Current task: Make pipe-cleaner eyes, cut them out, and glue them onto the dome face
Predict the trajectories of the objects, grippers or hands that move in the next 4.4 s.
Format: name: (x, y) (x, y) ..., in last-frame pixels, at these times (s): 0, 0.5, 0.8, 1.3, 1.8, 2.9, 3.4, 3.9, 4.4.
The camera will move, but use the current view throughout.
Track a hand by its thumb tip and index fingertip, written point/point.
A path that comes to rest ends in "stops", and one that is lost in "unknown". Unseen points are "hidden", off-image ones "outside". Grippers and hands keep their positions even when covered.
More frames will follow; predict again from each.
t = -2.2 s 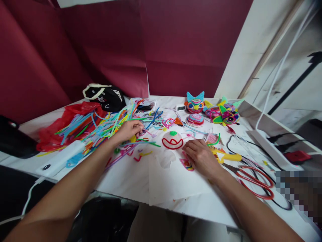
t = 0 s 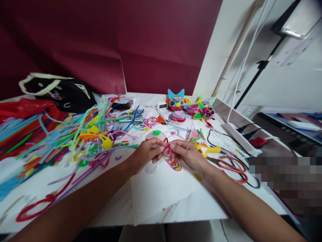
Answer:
short pink pipe cleaner: (167, 147) (165, 151) (165, 152) (155, 141) (154, 139) (157, 139) (158, 140) stops
left hand: (168, 147)/(164, 147) (167, 151)/(165, 153) (164, 150)/(160, 158) (148, 137)/(146, 143) (150, 139)/(148, 145) (151, 142)/(152, 142) (151, 143)/(157, 137) stops
right hand: (169, 147)/(167, 152) (167, 153)/(167, 154) (165, 154)/(169, 157) (165, 146)/(162, 146) (163, 144)/(162, 144) (164, 142)/(161, 143) (163, 142)/(162, 143) (163, 141)/(161, 143) (166, 139)/(165, 141)

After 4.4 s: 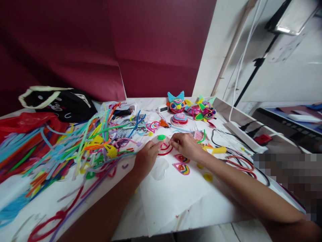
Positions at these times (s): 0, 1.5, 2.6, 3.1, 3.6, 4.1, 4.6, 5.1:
red-handled scissors: (237, 163) (237, 163) (237, 163) (237, 163) (237, 163) (244, 166) (252, 153) (234, 144)
left hand: (158, 149)/(163, 142) (153, 145)/(154, 144) (154, 147)/(155, 144) (155, 147)/(157, 145) (158, 149)/(160, 147) stops
right hand: (172, 143)/(171, 145) (173, 205)/(178, 207) (173, 197)/(176, 199) (211, 157)/(208, 160) (237, 170)/(229, 160) (254, 169)/(240, 161) (254, 157)/(249, 151) (233, 145)/(233, 145)

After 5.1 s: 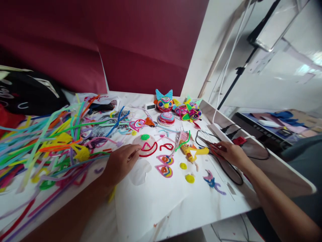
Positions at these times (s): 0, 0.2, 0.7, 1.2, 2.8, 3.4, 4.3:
yellow glue gun: (192, 153) (192, 153) (189, 154) (202, 145) (221, 126) (211, 135) (201, 134)
left hand: (138, 151)/(141, 149) (138, 151)/(140, 149) (136, 148)/(140, 145) (140, 144)/(146, 139) (137, 147)/(143, 142) (136, 147)/(143, 141) (139, 141)/(144, 138)
right hand: (214, 147)/(215, 147) (210, 151)/(205, 145) (199, 155)/(191, 146) (205, 153)/(200, 141) (216, 138)/(217, 134) (205, 145)/(205, 139) (194, 141)/(196, 146)

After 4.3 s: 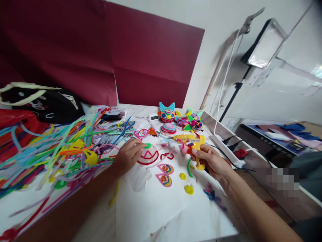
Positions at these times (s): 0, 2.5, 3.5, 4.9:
yellow glue gun: (193, 143) (171, 155) (171, 156) (168, 156)
left hand: (142, 149)/(147, 146) (146, 157)/(150, 153) stops
right hand: (191, 150)/(195, 155) (169, 169)/(172, 168) (170, 169)/(173, 170) (167, 167)/(171, 169)

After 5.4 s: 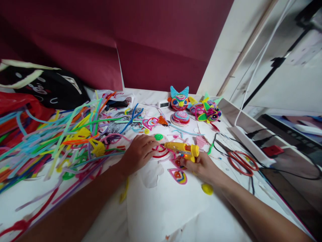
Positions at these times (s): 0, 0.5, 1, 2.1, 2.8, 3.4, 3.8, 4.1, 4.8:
right hand: (180, 162)/(191, 167) (179, 160)/(187, 167) (180, 160)/(191, 168) (182, 161)/(190, 168) (182, 161)/(192, 168) (185, 166)/(192, 170) (185, 166)/(190, 170) (184, 165)/(192, 170) (184, 163)/(190, 170)

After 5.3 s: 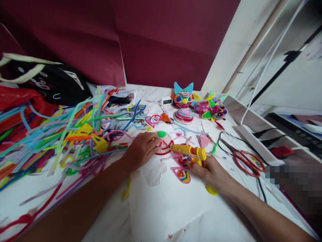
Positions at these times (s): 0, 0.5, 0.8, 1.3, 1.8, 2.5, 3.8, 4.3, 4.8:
yellow glue gun: (190, 151) (190, 150) (194, 147) (186, 148) stops
right hand: (188, 163)/(190, 169) (188, 162)/(193, 168) (190, 159)/(201, 168) (183, 159)/(187, 164) (182, 161)/(192, 168) (183, 163)/(189, 168) (182, 162)/(191, 172) (182, 161)/(189, 168) (182, 160)/(188, 166)

